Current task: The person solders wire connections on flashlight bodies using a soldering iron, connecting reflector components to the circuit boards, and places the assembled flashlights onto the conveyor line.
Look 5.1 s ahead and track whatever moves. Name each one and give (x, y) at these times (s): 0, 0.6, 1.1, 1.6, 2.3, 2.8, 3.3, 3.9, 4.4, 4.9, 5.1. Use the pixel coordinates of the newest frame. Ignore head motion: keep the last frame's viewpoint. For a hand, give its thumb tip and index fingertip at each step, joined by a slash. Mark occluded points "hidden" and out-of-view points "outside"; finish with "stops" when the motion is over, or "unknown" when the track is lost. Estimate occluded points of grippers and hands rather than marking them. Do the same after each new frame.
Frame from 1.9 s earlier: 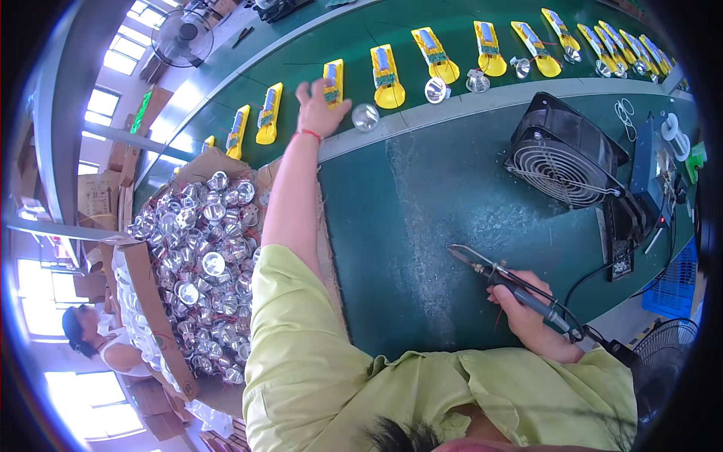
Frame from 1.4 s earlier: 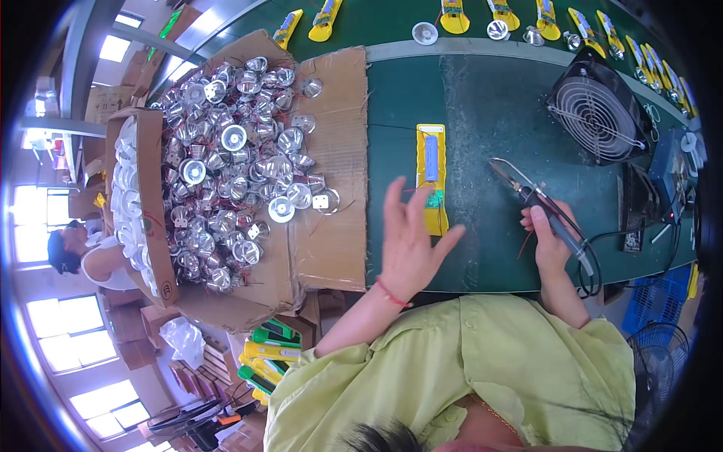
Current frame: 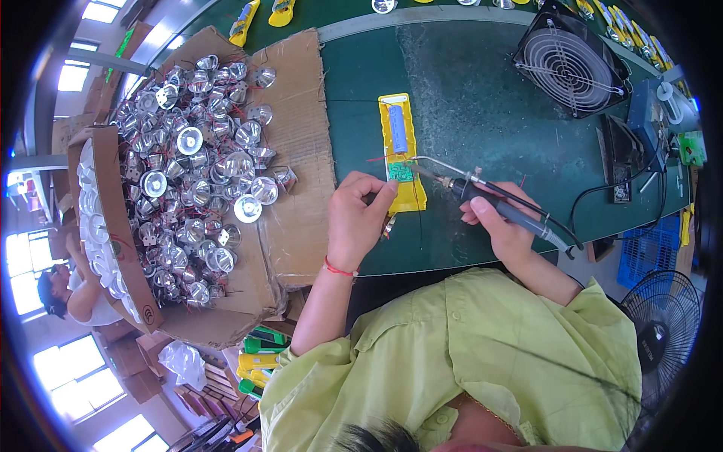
grey soldering iron: (497, 203) (529, 202) (492, 217) (522, 223) (536, 188) (538, 179) (552, 187) (551, 189) (549, 190) (512, 219) (510, 216)
yellow flashlight body: outside outside outside outside outside outside outside outside (421, 149) stops
yellow flashlight body: (401, 153) (401, 153) (401, 153) (401, 153) (401, 153) (380, 79) outside outside stops
silver reflector with wires: (384, 5) (384, 5) (384, 5) (384, 5) (384, 5) (384, 5) (384, 5) (434, 3) (398, 235) (412, 243) (413, 242)
silver reflector with wires: (386, 227) (384, 223) (391, 226) (391, 226) (376, 219) (357, 153) outside outside stops
left hand: (392, 184)/(388, 193) (365, 215)/(368, 206) (400, 192)/(393, 190) (398, 189)/(393, 190) (369, 182)/(354, 194) (345, 111)/(340, 116) outside outside (412, 189)/(413, 197) (417, 201)/(412, 201) (419, 199)/(414, 200)
right hand: (474, 203)/(474, 190) (513, 196)/(515, 179) (468, 217)/(471, 201) (488, 212)/(490, 193) (521, 180)/(515, 164) (521, 168)/(521, 153) (527, 180)/(531, 166) (527, 176)/(528, 167) (532, 185)/(533, 170) (490, 219)/(493, 205) (489, 221)/(492, 205)

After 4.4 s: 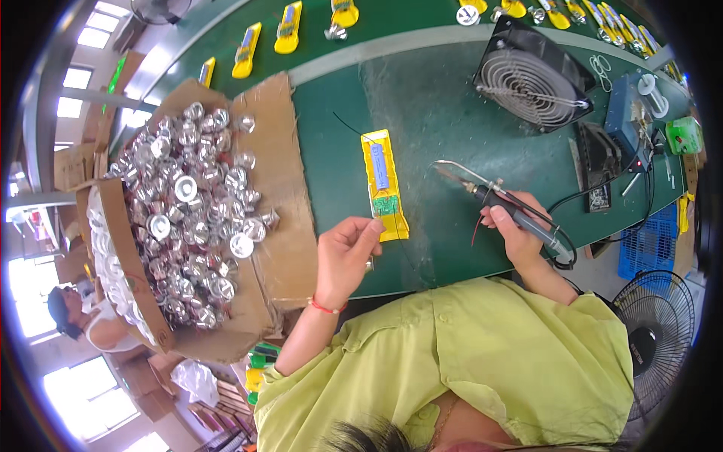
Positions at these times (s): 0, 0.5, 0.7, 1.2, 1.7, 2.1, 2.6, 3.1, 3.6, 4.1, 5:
grey soldering iron: (511, 211) (472, 243) (471, 240) (486, 232) (509, 215) (505, 211) (507, 209) (501, 209) (467, 238) (453, 234) (473, 227)
yellow flashlight body: (384, 185) (384, 187) (384, 187) (384, 187) (384, 187) (413, 9) outside stops
yellow flashlight body: (288, 27) (288, 27) (288, 27) (288, 27) (288, 27) (288, 27) (326, 69) (362, 177) stops
silver reflector with wires: (368, 263) (384, 268) (385, 267) (383, 266) (385, 265) (410, 54) (410, 13) stops
silver reflector with wires: hidden hidden hidden hidden hidden hidden hidden (214, 216) (328, 255) (332, 254) (338, 252)
left hand: (377, 223)/(380, 229) (386, 231)/(382, 231) (388, 229)/(385, 230) (387, 229)/(386, 230) (370, 227)/(367, 227) (381, 32)/(374, 36) (338, 109)/(323, 83) (234, 207)/(218, 205) (312, 219)/(316, 214) (362, 212)/(356, 210) (342, 252)/(342, 239)
right hand: (491, 209)/(494, 193) (450, 245)/(454, 230) (450, 246)/(454, 231) (472, 235)/(473, 217) (491, 212)/(491, 196) (484, 208)/(486, 196) (491, 206)/(493, 195) (486, 208)/(487, 195) (438, 237)/(441, 218) (422, 235)/(427, 220) (453, 225)/(455, 205)

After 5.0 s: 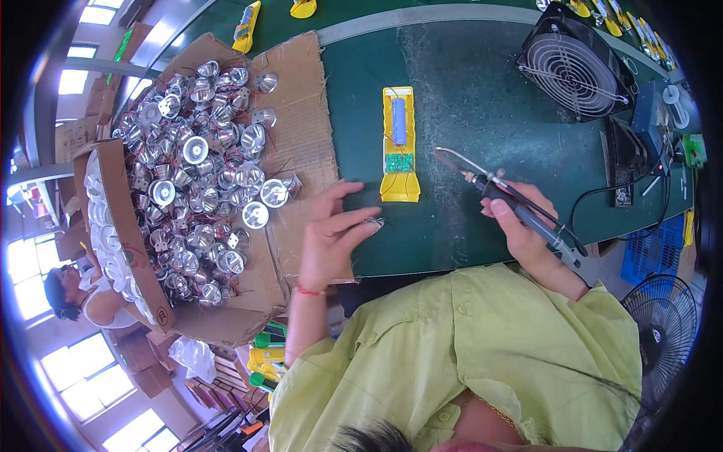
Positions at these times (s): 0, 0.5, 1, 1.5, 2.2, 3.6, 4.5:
grey soldering iron: (514, 207) (487, 201) (506, 198) (531, 184) (532, 182) (490, 206) (497, 202)
yellow flashlight body: (399, 145) (399, 145) (399, 145) (402, 129) outside stops
yellow flashlight body: (303, 7) (303, 7) (303, 7) (303, 7) (365, 38) (393, 144) (393, 144)
silver reflector with wires: (373, 223) (377, 220) (379, 219) (387, 212) outside stops
left hand: (371, 224)/(372, 210) (387, 181)/(382, 183) (387, 180)/(382, 182) (380, 167)/(376, 176) (371, 71)/(352, 49) (390, 185)/(385, 187) (391, 182)/(388, 184)
right hand: (495, 203)/(496, 182) (459, 199)/(460, 185) (485, 192)/(483, 179) (516, 179)/(516, 168) (515, 175)/(514, 165) (462, 203)/(464, 185) (471, 200)/(472, 186)

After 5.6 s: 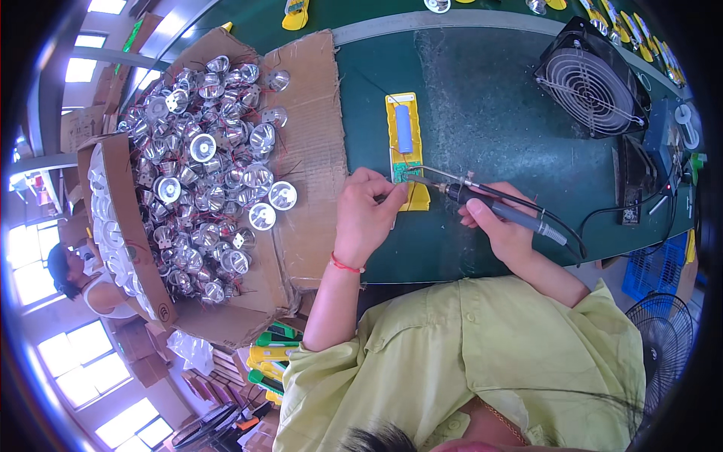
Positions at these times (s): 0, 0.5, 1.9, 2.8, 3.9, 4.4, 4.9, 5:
grey soldering iron: (497, 207) (525, 204) (545, 197) (537, 203) (498, 221) (512, 218) (498, 207) (498, 206)
yellow flashlight body: (296, 12) (296, 12) outside (406, 148) stops
silver reflector with wires: (391, 221) (392, 221) outside outside hidden hidden hidden hidden
left hand: (401, 189)/(399, 192) (402, 186)/(401, 190) (325, 12)/outside (292, 74)/(278, 75) (397, 186)/(390, 188) (396, 185)/(389, 188) (395, 195)/(392, 196) (395, 194)/(391, 197)
right hand: (473, 202)/(472, 190) (507, 194)/(504, 180) (518, 189)/(524, 174) (512, 196)/(518, 181) (468, 217)/(473, 203) (483, 212)/(487, 197) (471, 201)/(471, 188) (471, 201)/(472, 188)

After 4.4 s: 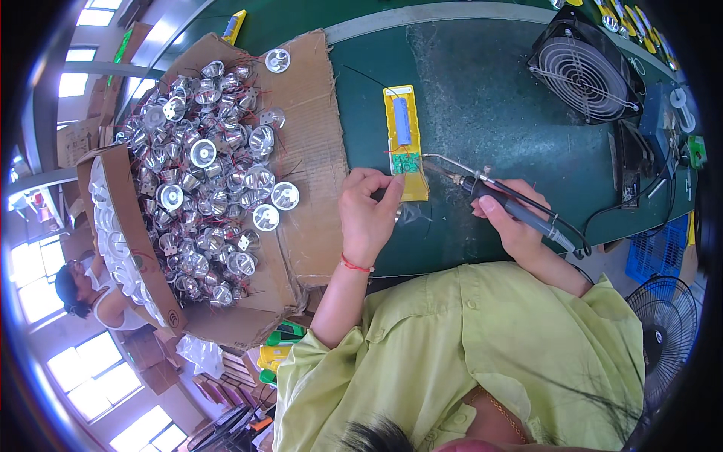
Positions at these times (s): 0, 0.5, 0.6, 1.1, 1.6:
grey soldering iron: (511, 207) (496, 196) (496, 196) (500, 197) (508, 198)
right hand: (482, 203)/(486, 188) (470, 192)/(469, 179) (471, 192)/(470, 179) (474, 192)/(474, 180) (487, 193)/(485, 177)

